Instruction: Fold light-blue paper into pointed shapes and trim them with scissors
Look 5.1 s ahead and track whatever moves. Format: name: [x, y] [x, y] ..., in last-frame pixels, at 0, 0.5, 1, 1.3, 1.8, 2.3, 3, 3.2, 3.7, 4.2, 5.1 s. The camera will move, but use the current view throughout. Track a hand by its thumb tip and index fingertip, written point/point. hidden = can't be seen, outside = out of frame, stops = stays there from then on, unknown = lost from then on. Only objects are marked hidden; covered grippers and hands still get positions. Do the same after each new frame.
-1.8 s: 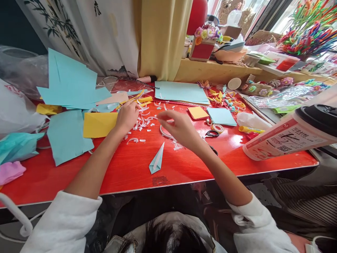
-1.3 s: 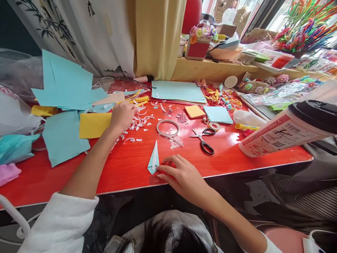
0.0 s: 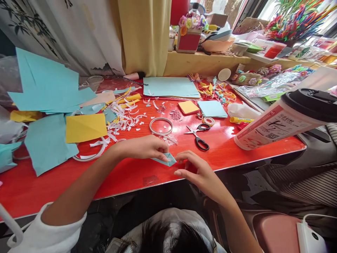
folded light-blue pointed paper: [166, 160] [157, 157] stops
thin white tape roll: [161, 126] [161, 127] [165, 112] [163, 117] [165, 122] [164, 121] [166, 119] [167, 118] [168, 116] [163, 127] [163, 127]
left hand: [170, 161]/[164, 162] [156, 132]/[154, 132] [168, 124]/[165, 127] [153, 105]/[154, 98] [166, 118]/[165, 117] [161, 118]/[163, 117] [160, 126]/[165, 125] [157, 124]/[161, 124] [160, 118]/[162, 122] [161, 120]/[166, 120] [162, 123]/[167, 111]
right hand: [175, 170]/[174, 162] [175, 126]/[172, 129] [166, 110]/[163, 106] [166, 118]/[167, 102] [168, 120]/[164, 120] [167, 121]/[163, 119] [164, 123]/[164, 125] [161, 122]/[160, 122] [168, 115]/[165, 106] [167, 124]/[165, 120] [163, 125]/[168, 129]

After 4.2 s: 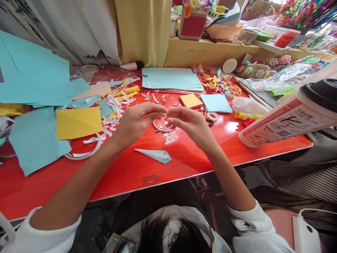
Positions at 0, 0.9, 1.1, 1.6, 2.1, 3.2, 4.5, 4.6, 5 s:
left hand: [162, 114]/[168, 114] [163, 119]/[168, 104] [159, 113]/[164, 105] [159, 155]/[152, 153] [157, 155]/[152, 153] [160, 155]/[155, 152] [136, 110]/[136, 113] [137, 111]/[136, 114] [157, 122]/[157, 121]
right hand: [169, 119]/[166, 114] [165, 121]/[169, 125] [166, 127]/[172, 131] [164, 150]/[166, 155] [164, 150]/[167, 155] [162, 149]/[170, 154] [167, 130]/[162, 127] [165, 130]/[161, 128] [165, 121]/[164, 123]

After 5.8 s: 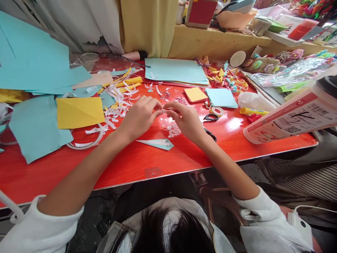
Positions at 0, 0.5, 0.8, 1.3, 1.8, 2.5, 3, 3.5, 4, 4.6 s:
thin white tape roll: [164, 111] [164, 110] [166, 112] [169, 116] [173, 111] stops
left hand: [163, 111]/[162, 111] [161, 106]/[163, 110] [161, 109]/[167, 110] [163, 108]/[169, 108] [162, 108]/[168, 103] [159, 106]/[167, 99] [165, 109]/[167, 106] [164, 115]/[175, 95] [157, 107]/[168, 101] [156, 140]/[156, 134]
right hand: [168, 112]/[164, 111] [167, 111]/[164, 113] [173, 105]/[170, 108] [169, 113]/[159, 104] [169, 106]/[167, 105] [168, 106]/[168, 109] [167, 110]/[163, 111] [173, 101]/[167, 101] [171, 106]/[169, 109] [166, 141]/[167, 145]

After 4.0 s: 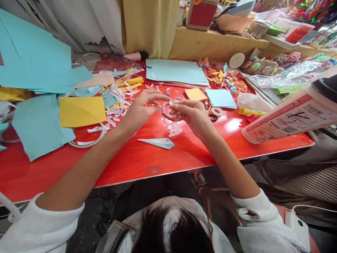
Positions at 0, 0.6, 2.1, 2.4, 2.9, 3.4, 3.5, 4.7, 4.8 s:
folded light-blue pointed paper: [160, 143] [160, 143] [159, 143] [160, 144] [162, 140] [167, 131] [168, 132] [177, 126] [178, 126]
left hand: [159, 106]/[170, 101] [158, 139]/[157, 133] [157, 143]/[156, 139] [156, 141]/[156, 139] [166, 142]/[159, 142] [167, 133]/[168, 133] [165, 132]/[169, 133] [175, 127]/[175, 127] [177, 128]/[175, 128]
right hand: [173, 106]/[171, 109] [167, 140]/[168, 144] [166, 144]/[175, 147] [163, 134]/[181, 147] [167, 136]/[171, 140] [175, 133]/[173, 138] [175, 135]/[171, 137] [181, 131]/[175, 130] [181, 131]/[175, 130]

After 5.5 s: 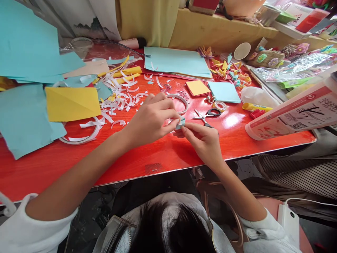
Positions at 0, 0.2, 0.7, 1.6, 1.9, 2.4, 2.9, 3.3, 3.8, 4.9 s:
folded light-blue pointed paper: [180, 123] [180, 122] [177, 120] [175, 120] [176, 122] [175, 123] [178, 117] [180, 123] [181, 122] [187, 125]
left hand: [180, 121]/[178, 123] [180, 123]/[178, 122] [172, 109]/[170, 113] [158, 105]/[140, 112] [163, 107]/[163, 108] [161, 110]/[165, 110] [165, 93]/[166, 106] [175, 114]/[175, 104] [177, 119]/[175, 117] [181, 130]/[182, 132]
right hand: [183, 128]/[175, 127] [183, 128]/[176, 127] [184, 129]/[178, 129] [186, 130]/[179, 129] [187, 130]/[180, 130] [182, 133]/[178, 134] [185, 129]/[182, 132] [186, 128]/[183, 131] stops

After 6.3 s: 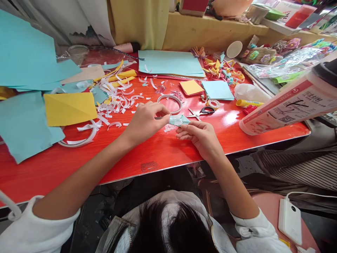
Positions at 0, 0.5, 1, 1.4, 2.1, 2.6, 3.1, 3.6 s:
left hand: [167, 117]/[169, 120] [169, 117]/[170, 120] [163, 97]/[162, 100] [173, 124]/[174, 124] [174, 128]/[175, 128] [175, 129]/[175, 129] [175, 120]/[174, 123] [136, 99]/[136, 99]

